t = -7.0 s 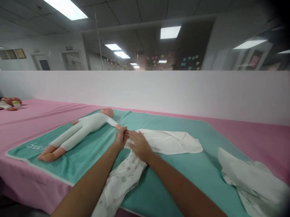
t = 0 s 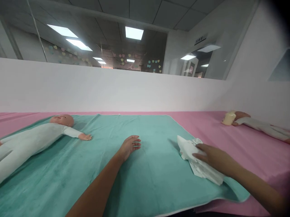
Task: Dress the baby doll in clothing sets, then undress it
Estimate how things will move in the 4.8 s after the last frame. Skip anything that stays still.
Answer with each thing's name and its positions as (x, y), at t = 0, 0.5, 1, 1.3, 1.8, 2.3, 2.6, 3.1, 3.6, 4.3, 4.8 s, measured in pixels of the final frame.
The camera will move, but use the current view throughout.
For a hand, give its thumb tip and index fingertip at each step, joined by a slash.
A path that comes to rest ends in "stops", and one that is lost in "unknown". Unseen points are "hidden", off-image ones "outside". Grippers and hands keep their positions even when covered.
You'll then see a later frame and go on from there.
white baby shirt with teal print: (193, 152) (153, 105) (143, 139) (135, 139) (129, 143) (136, 141) (134, 141) (131, 138) (137, 159) (139, 149) (138, 144)
crumpled white printed baby pants: (211, 174) (170, 156) (163, 157) (164, 158) (162, 157) (177, 139) (181, 137) stops
left hand: (138, 138)/(139, 138) (132, 135)/(136, 134) (124, 132)/(127, 131) (115, 135)/(115, 131) (104, 137)/(101, 134) (112, 134)/(110, 133) (115, 133)/(116, 133) (107, 131)/(111, 128) (106, 132)/(109, 134) (113, 135)/(110, 130) (119, 137)/(116, 130)
right hand: (195, 153)/(195, 148) (171, 86)/(168, 92) (164, 129)/(160, 130) (158, 139)/(154, 132) (155, 147)/(152, 137) (179, 130)/(179, 126) (151, 142)/(151, 133) (157, 138)/(156, 140) (154, 143)/(154, 142) (158, 129)/(159, 132) (154, 135)/(155, 134)

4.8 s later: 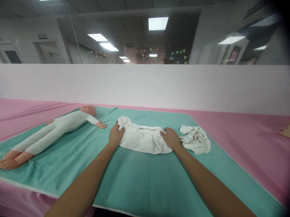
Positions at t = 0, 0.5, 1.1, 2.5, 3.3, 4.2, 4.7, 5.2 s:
white baby shirt with teal print: (143, 139) (138, 136) (138, 147) (143, 146) (144, 145) (139, 148) stops
right hand: (162, 132)/(164, 131) (146, 152)/(149, 149) (159, 136)/(159, 141) (159, 131)/(159, 132) (160, 128)/(157, 125) (137, 138)/(136, 133) (134, 134)/(135, 124) (131, 137)/(128, 134)

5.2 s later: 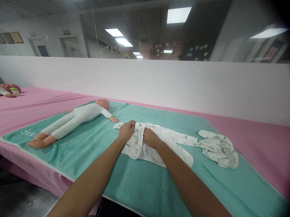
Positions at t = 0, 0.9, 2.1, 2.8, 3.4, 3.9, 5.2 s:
white baby shirt with teal print: (149, 146) (150, 145) (150, 145) (154, 144) stops
left hand: (133, 124)/(135, 123) (114, 121)/(114, 120) (123, 127)/(124, 124) stops
right hand: (142, 135)/(139, 131) (141, 137)/(136, 132) (153, 141)/(153, 133) (172, 133)/(172, 136) (174, 135)/(173, 134) (181, 146)/(184, 151) (181, 140)/(184, 144)

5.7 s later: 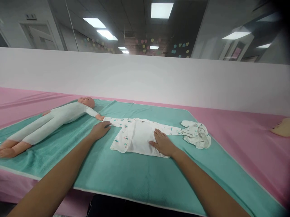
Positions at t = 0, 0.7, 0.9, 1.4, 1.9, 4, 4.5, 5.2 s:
baby doll with white cloth body: (64, 114) (64, 114) (64, 114) (64, 114) (64, 114) (69, 94) (148, 126) (153, 125)
white baby shirt with teal print: (142, 137) (135, 136) (132, 135) (124, 138) (124, 133) (127, 127) (127, 127) (129, 135)
left hand: (110, 126)/(112, 124) (133, 134)/(133, 133) (134, 137)/(134, 133) (133, 146)/(138, 140) (115, 129)/(122, 127) (61, 91)/(67, 98) (142, 127)/(141, 122) (126, 114)/(128, 115)
right hand: (151, 141)/(153, 132) (144, 128)/(146, 124) (144, 128)/(144, 127) (132, 123)/(135, 125) (130, 124)/(131, 124) (89, 92)/(87, 91) (161, 122)/(146, 128) (165, 122)/(157, 123)

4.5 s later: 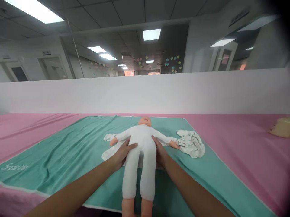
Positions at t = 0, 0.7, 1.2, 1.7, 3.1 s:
baby doll with white cloth body: (142, 141) (148, 139) (158, 137) (134, 144) (134, 144)
white baby shirt with teal print: (119, 151) (126, 152) (134, 153) (145, 162) (147, 160)
left hand: (137, 143)/(137, 137) (125, 131)/(127, 131) (124, 137)/(123, 138) (126, 134)/(126, 135) (137, 136)/(138, 129)
right hand: (153, 137)/(143, 142) (158, 135)/(152, 136) (165, 133)/(161, 133) (141, 143)/(141, 141) (141, 138)/(142, 141)

